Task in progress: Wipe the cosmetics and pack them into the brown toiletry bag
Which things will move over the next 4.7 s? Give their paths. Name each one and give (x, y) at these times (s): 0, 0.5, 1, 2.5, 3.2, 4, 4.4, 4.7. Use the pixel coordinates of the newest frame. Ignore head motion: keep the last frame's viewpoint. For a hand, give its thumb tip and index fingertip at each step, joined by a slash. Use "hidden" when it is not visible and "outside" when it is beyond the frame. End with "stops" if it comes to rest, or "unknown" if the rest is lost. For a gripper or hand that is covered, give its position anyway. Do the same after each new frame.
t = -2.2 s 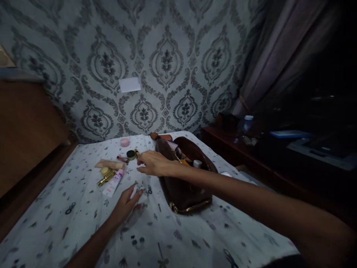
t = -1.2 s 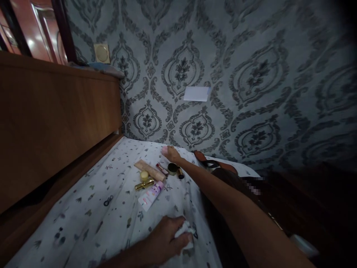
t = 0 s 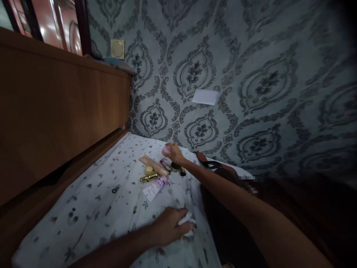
pink round jar: (167, 151) (168, 163) (178, 181) (186, 209) (185, 210) (193, 209) (191, 206) (186, 210)
white wipe: (187, 223) (179, 218) (167, 201) (169, 200) (167, 205) (170, 212) (171, 204) (172, 198)
left hand: (193, 225)/(184, 228) (190, 210)/(184, 216) (168, 185)/(170, 190) (174, 193)/(172, 192) (173, 188)/(173, 190) (182, 200)/(173, 207) (181, 200)/(173, 204) (184, 209)/(178, 190)
right hand: (164, 153)/(166, 145) (168, 165)/(168, 155) (177, 183)/(182, 172) (186, 207)/(182, 194) (182, 212)/(180, 193) (180, 209)/(185, 193) (179, 207)/(190, 190) (176, 211)/(181, 196)

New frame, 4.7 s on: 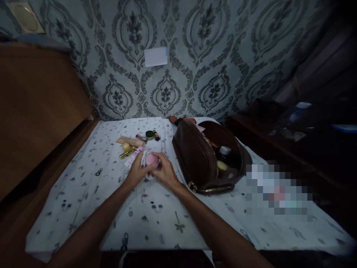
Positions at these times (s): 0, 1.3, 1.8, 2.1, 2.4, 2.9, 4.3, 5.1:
white wipe: (144, 159) (147, 162) (149, 163) (144, 159) (147, 169) (150, 158) (145, 169) (146, 163)
left hand: (154, 162)/(149, 152) (156, 167)/(155, 156) (153, 163)/(156, 159) (151, 159)/(149, 158) (152, 161)/(148, 166) (153, 164)/(156, 153) (142, 152)/(146, 150) (150, 162)/(153, 152)
right hand: (149, 166)/(151, 154) (149, 170)/(150, 161) (147, 169)/(152, 160) (148, 167)/(151, 158) (151, 165)/(155, 156) (151, 165)/(154, 156) (150, 161)/(151, 154) (154, 157)/(155, 160)

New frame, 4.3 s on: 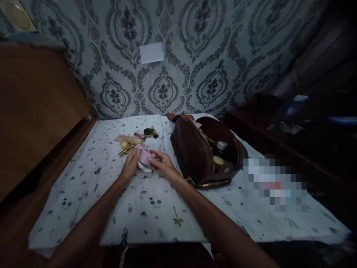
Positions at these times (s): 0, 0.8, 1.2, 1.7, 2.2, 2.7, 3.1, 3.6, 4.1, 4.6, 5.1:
pink round jar: (145, 158) (148, 159) (153, 155) (150, 154) (199, 135) (208, 129) (200, 132) (201, 133) (199, 133) (202, 135) (202, 135)
white wipe: (143, 167) (143, 161) (144, 165) (144, 170) (154, 181) (157, 181) (154, 181) (155, 181) (155, 180) stops
left hand: (139, 150)/(144, 148) (148, 160)/(150, 149) (153, 163)/(158, 151) (140, 154)/(145, 152) (157, 165)/(154, 169) (161, 165)/(155, 172) (160, 166)/(155, 169) (160, 166)/(155, 171) (161, 166)/(156, 172) (163, 164)/(155, 171) (160, 163)/(154, 169)
right hand: (147, 158)/(149, 151) (151, 154)/(153, 157) (156, 150)/(154, 152) (159, 150)/(152, 155) (215, 148)/(215, 125) (215, 132)/(216, 124) (207, 135)/(209, 131) (209, 134)/(211, 134) (213, 150)/(205, 139) (219, 210)/(217, 215) (201, 193)/(203, 203)

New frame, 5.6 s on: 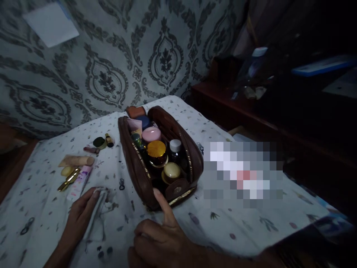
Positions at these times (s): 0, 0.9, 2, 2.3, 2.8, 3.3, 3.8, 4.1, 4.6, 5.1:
white wipe: (98, 216) (80, 220) (88, 163) (106, 215) (104, 214) (101, 221) (100, 220) (96, 220) (92, 232) (93, 223)
green jar with dark lid: (99, 143) (99, 143) (99, 160) (118, 210) (119, 209) (124, 202) (113, 209) (107, 210) (110, 213) (108, 214)
left hand: (101, 192)/(100, 200) (83, 190)/(84, 199) (93, 169)/(93, 153) (110, 222)/(114, 207) (104, 208)/(109, 207) (96, 218)/(110, 203) (95, 217)/(104, 207) (92, 208)/(95, 214) (87, 208)/(93, 219) (90, 224)/(104, 199)

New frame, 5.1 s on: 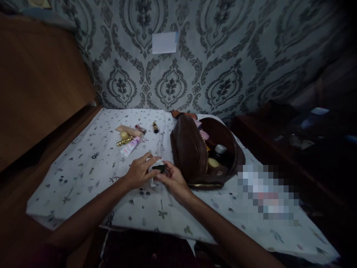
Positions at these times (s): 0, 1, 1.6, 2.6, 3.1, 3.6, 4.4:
white wipe: (155, 168) (157, 165) (161, 162) (173, 170) (187, 145) (194, 147) (207, 162)
green jar with dark lid: (158, 170) (158, 172) (166, 167) (199, 161) (224, 156) (223, 157) (240, 165)
left hand: (159, 167)/(162, 160) (165, 178)/(162, 157) (158, 172)/(169, 159) (181, 160)/(168, 172) (201, 145)/(185, 157) (203, 140)/(190, 151) (219, 161)/(214, 158)
right hand: (156, 174)/(159, 163) (162, 169)/(161, 161) (165, 167)/(161, 160) (204, 172)/(211, 152) (226, 160)/(225, 146) (224, 158)/(223, 145) (248, 169)/(242, 157)

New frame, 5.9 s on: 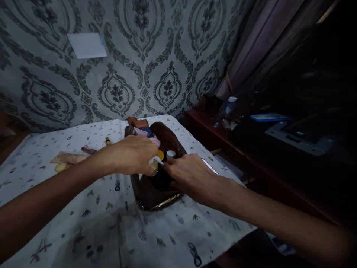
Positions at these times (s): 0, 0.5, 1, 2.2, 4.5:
white wipe: (155, 162) (150, 161) hidden (156, 176) (116, 122)
jar with pale yellow lid: (154, 167) (150, 167) hidden hidden (157, 180)

